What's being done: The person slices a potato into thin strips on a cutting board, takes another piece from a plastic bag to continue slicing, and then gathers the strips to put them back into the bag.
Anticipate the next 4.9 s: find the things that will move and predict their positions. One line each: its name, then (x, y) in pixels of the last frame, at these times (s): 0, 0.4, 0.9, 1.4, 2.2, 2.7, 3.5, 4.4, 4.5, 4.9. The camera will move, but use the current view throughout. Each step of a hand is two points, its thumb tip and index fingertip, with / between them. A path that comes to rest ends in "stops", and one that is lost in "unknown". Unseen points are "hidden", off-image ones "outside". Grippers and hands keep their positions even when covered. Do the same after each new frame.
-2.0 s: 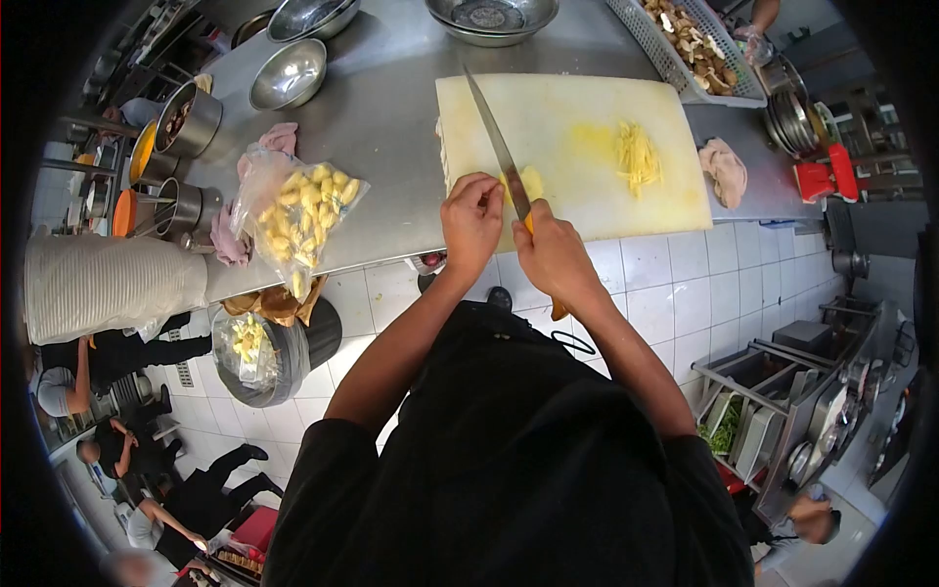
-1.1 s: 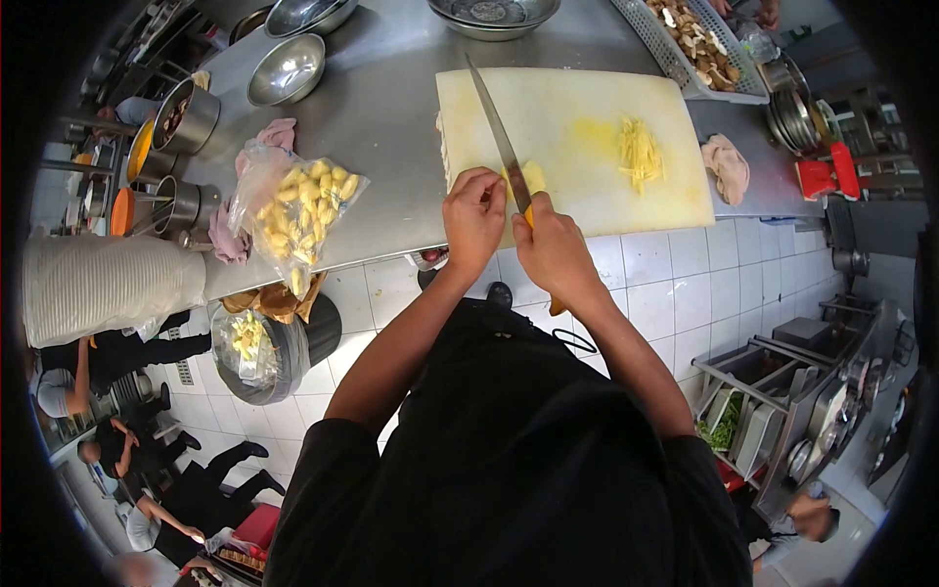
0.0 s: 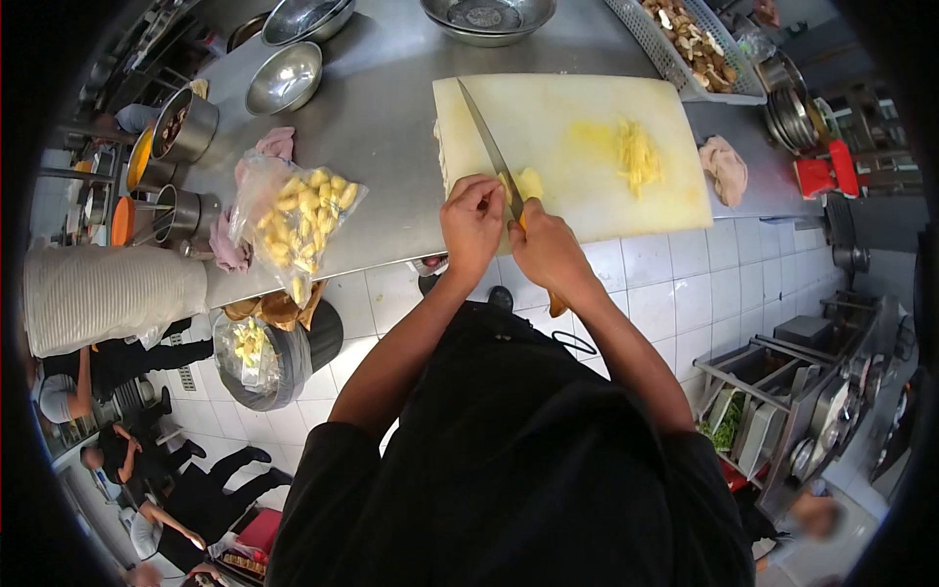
chef's knife with orange handle: (511, 194) (515, 188) (514, 187) (514, 185) (507, 182) (515, 186) (521, 185) (535, 190) (534, 191) (521, 186)

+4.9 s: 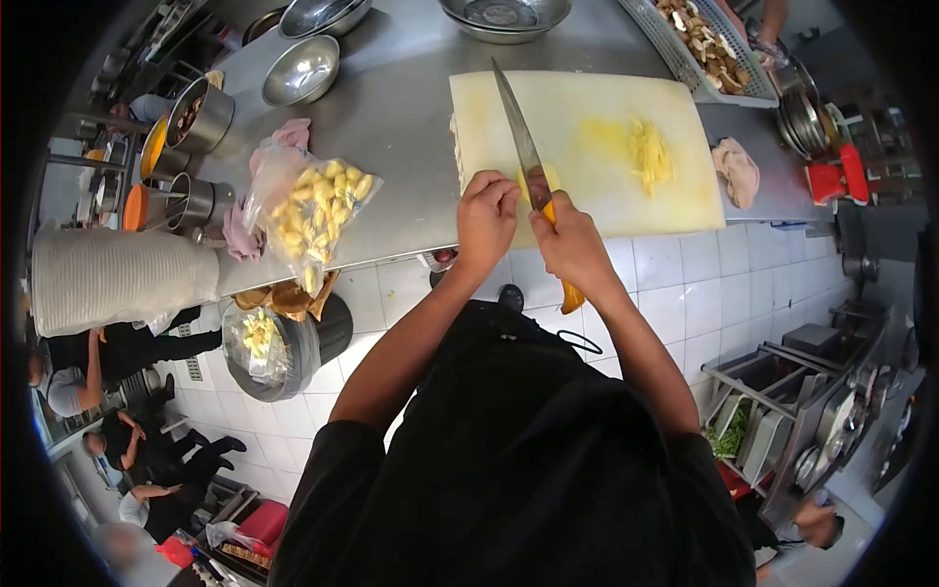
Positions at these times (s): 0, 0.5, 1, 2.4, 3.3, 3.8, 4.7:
chef's knife with orange handle: (536, 181) (536, 183) (534, 194) (524, 189) (522, 186) (521, 191) (549, 199)
left hand: (515, 191)/(515, 188) (514, 191)/(511, 184) (501, 205)/(502, 200) (507, 199)/(504, 195) (506, 200)/(504, 194) (508, 201)/(505, 193) (512, 205)/(511, 197)
right hand: (536, 213)/(549, 215) (535, 215)/(541, 220) (535, 216)/(541, 229) (529, 217)/(541, 216) (524, 217)/(537, 212) (523, 222)/(534, 215) (555, 223)/(556, 234)

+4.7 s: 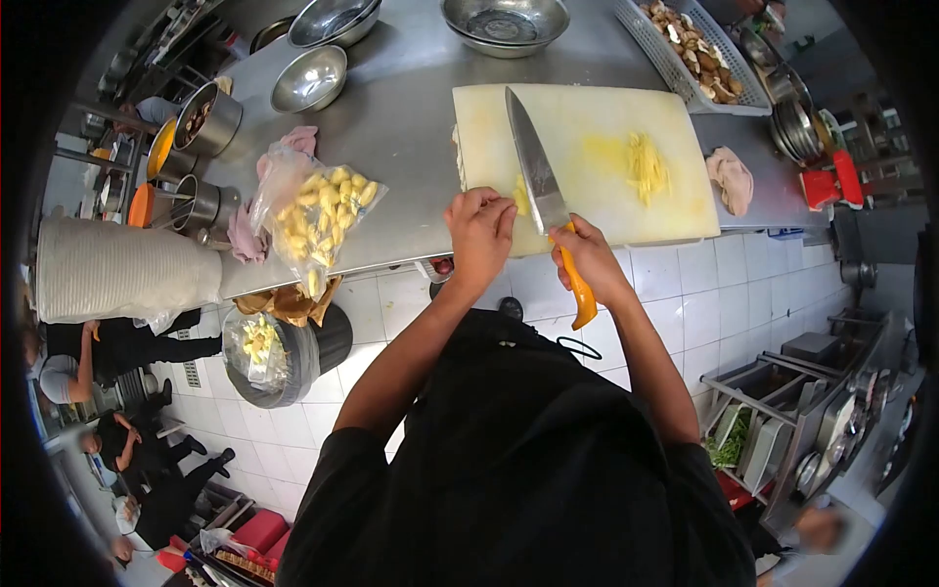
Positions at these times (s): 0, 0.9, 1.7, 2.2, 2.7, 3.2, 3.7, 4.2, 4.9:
chef's knife with orange handle: (547, 205) (546, 219) (547, 228) (543, 232) (540, 232) (539, 230) stops
yellow potato piece: (522, 197) (521, 199) (522, 196) (540, 190) stops
right hand: (553, 228)/(555, 240) (550, 243)/(554, 258) (550, 258)/(553, 268) (546, 259)/(562, 263) (543, 263)/(560, 261) (544, 260)/(560, 256) (542, 255)/(553, 255) stops

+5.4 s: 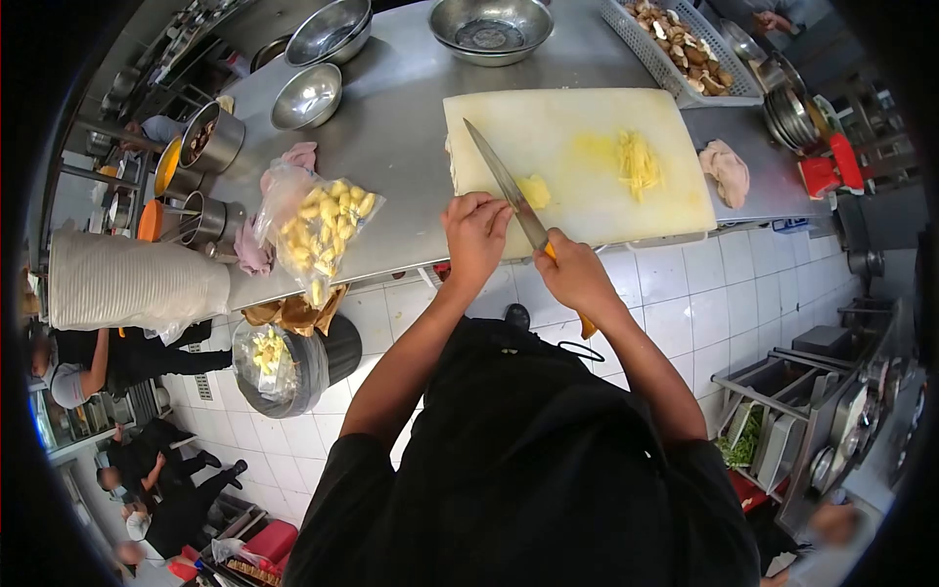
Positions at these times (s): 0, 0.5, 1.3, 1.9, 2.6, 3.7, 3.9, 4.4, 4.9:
chef's knife with orange handle: (530, 223) (532, 225) (588, 206) (580, 239) (569, 237) (563, 239) (567, 234) (566, 228) (549, 190)
left hand: (508, 211)/(505, 205) (513, 212)/(510, 204) (536, 213)/(528, 174) (532, 217)/(537, 193) (521, 214)/(526, 197) (519, 218)/(527, 203) (519, 216)/(526, 201) (518, 205)/(525, 196) (515, 206)/(522, 196)
right hand: (539, 253)/(551, 251) (540, 253)/(551, 253) (590, 235)/(600, 249) (582, 268)/(593, 271) (573, 267)/(587, 264) (564, 273)/(577, 268) (569, 264)/(582, 259) (570, 256)/(582, 256) (554, 211)/(565, 208)

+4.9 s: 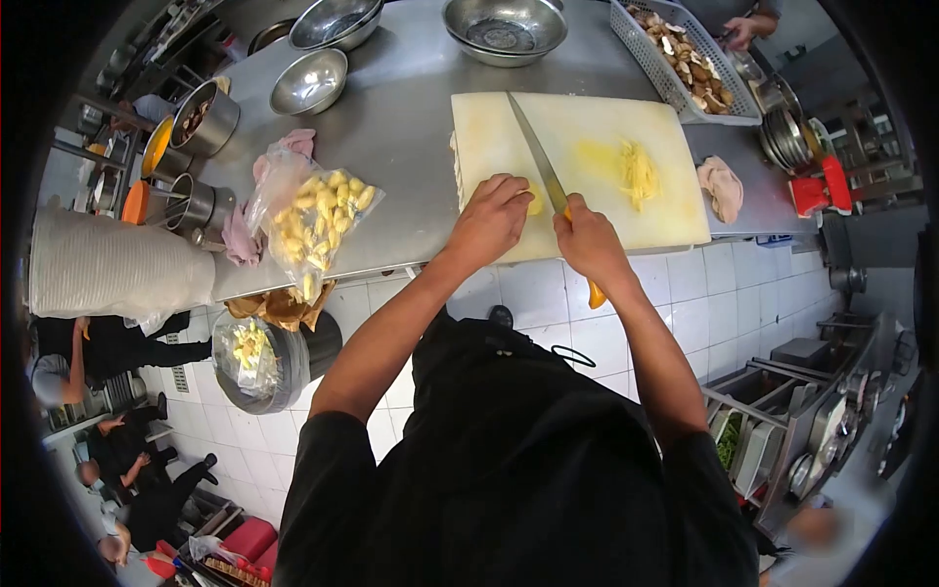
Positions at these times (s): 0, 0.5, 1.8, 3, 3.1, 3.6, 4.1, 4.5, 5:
chef's knife with orange handle: (556, 195) (543, 183) (586, 207) (591, 228) (590, 227) (563, 222) (558, 224) (557, 224) (544, 212)
left hand: (522, 209)/(529, 199) (521, 208)/(530, 200) (523, 167)/(513, 159) (514, 191)/(512, 181) (512, 191)/(510, 176) (530, 219)/(533, 199) (526, 218)/(529, 208) (525, 211)/(530, 200) (522, 206)/(527, 198)
right hand: (560, 216)/(571, 214) (544, 205)/(556, 201) (589, 230)/(596, 233) (590, 252)/(600, 250) (590, 252)/(600, 250) (566, 249)/(576, 246) (559, 251)/(570, 246) (559, 251)/(571, 250) (547, 242)/(557, 238)

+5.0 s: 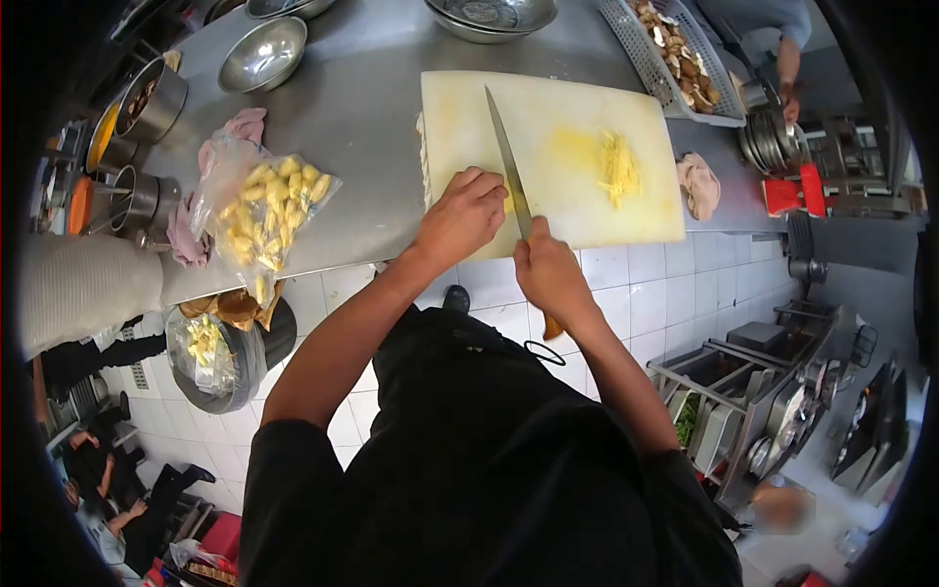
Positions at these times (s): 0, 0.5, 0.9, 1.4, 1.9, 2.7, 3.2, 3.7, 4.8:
chef's knife with orange handle: (521, 210) (516, 197) (514, 189) (518, 189) (511, 186) (516, 188) (514, 197) (508, 179) (514, 197)
left hand: (497, 203)/(503, 194) (496, 204)/(502, 195) (495, 204)/(501, 197) (494, 202)/(501, 195) (493, 202)/(501, 193) (471, 214)/(494, 198) stops
right hand: (522, 243)/(533, 238) (516, 230)/(529, 224) (514, 215)/(525, 213) (516, 212)/(527, 210) (513, 211)/(522, 208) (517, 212)/(527, 212) (517, 223)/(527, 220) (507, 206)/(518, 203) (511, 226)/(522, 219)

